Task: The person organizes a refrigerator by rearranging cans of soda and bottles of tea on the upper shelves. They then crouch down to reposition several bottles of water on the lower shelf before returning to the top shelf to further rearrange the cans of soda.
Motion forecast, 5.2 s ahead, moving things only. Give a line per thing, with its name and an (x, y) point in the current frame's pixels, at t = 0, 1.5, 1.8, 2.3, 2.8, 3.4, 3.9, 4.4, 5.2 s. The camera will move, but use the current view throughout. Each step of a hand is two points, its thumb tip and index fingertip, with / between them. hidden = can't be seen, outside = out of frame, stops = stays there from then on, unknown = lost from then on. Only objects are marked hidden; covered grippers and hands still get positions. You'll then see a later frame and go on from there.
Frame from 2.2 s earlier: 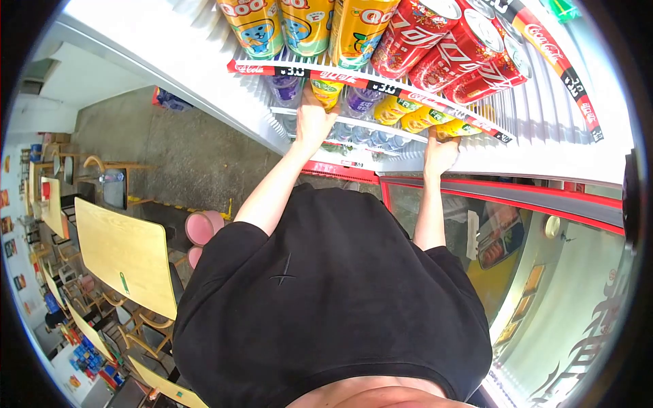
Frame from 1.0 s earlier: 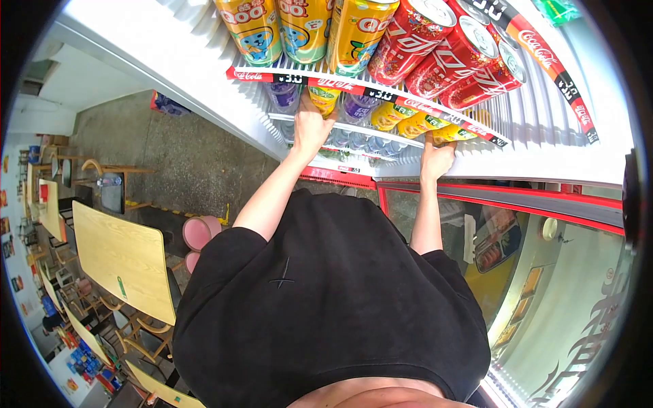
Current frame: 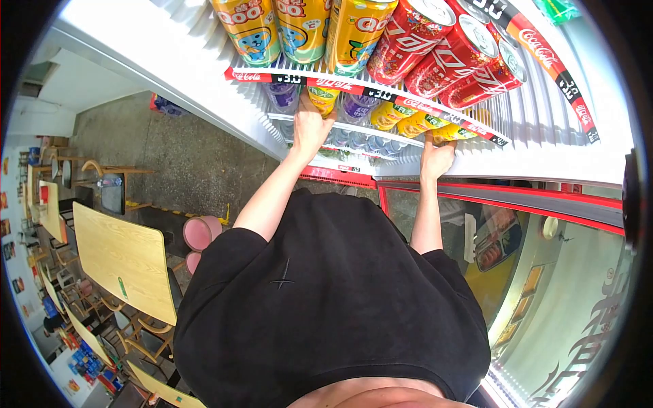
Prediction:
left hand: (333, 110)/(315, 97) (334, 112)/(311, 95) (334, 111)/(309, 93) (335, 112)/(311, 92) (337, 140)/(328, 128) (371, 137)/(379, 112) (366, 138)/(377, 112) (358, 141)/(371, 115) (311, 175)/(307, 167)
right hand: (429, 129)/(452, 134) (429, 129)/(451, 137) (429, 131)/(450, 138) (429, 131)/(453, 138) (427, 146)/(447, 148) (401, 130)/(428, 129) stops

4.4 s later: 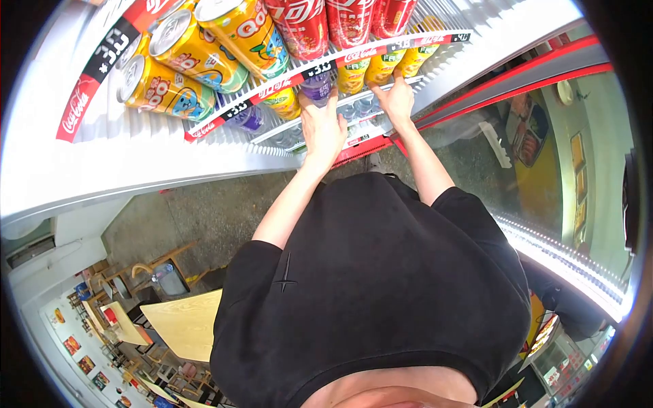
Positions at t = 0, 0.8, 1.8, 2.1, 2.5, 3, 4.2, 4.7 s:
left hand: (338, 117)/(333, 88) (321, 169)/(314, 163) (322, 217)/(320, 217) (354, 168)/(341, 174) (343, 150)/(340, 156) (294, 113)/(285, 115) (300, 122)/(290, 117) (298, 119)/(294, 115)
right hand: (369, 85)/(393, 71) (373, 82)/(395, 70) (388, 174)/(393, 170) (363, 158)/(368, 161) (347, 160)/(351, 162) (312, 129)/(310, 120) (313, 130)/(313, 113) (316, 133)/(316, 109)

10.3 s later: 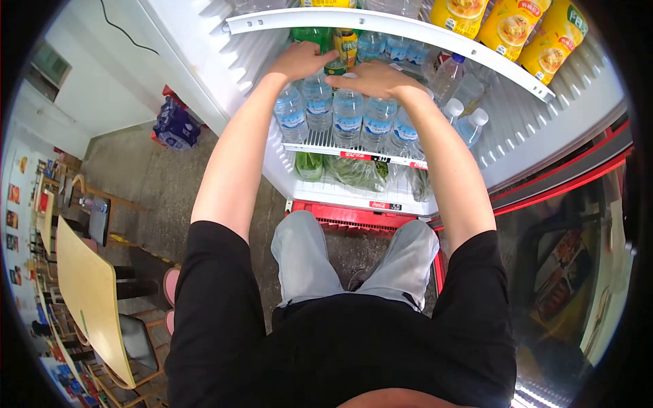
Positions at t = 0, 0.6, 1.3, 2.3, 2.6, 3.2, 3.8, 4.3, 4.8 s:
left hand: (339, 54)/(311, 65) (336, 59)/(313, 67) (332, 59)/(318, 65) (332, 57)/(314, 65) (331, 58)/(316, 65) (330, 59)/(323, 63) (317, 64)/(326, 61) (324, 62)/(322, 63) (317, 62)/(318, 60)
right hand: (327, 82)/(353, 87) (336, 103)/(361, 88) stops

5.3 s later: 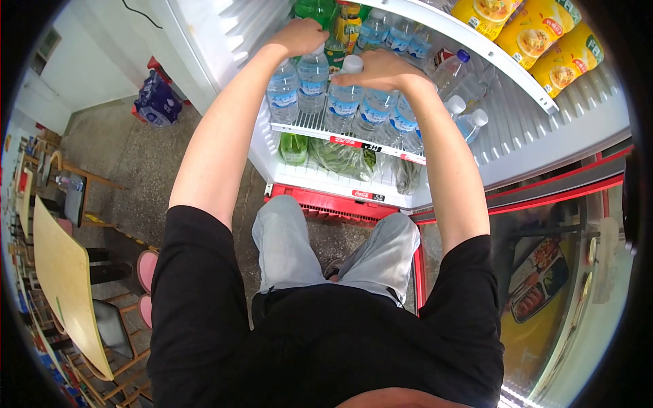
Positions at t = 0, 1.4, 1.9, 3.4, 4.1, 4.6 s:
small blue-label water bottle: (343, 101) (343, 102) (343, 102) (339, 80) stops
small blue-label water bottle: (372, 112) (373, 113) (373, 114) (376, 108) (376, 102) (377, 98)
left hand: (329, 36)/(319, 36) (326, 50)/(321, 39) (325, 51)/(315, 37) (333, 39)/(315, 38) stops
right hand: (335, 85)/(358, 73) (340, 97)/(353, 77) (328, 79)/(345, 69) (338, 36)/(353, 31) (377, 76)/(392, 61) (375, 68)/(401, 53)

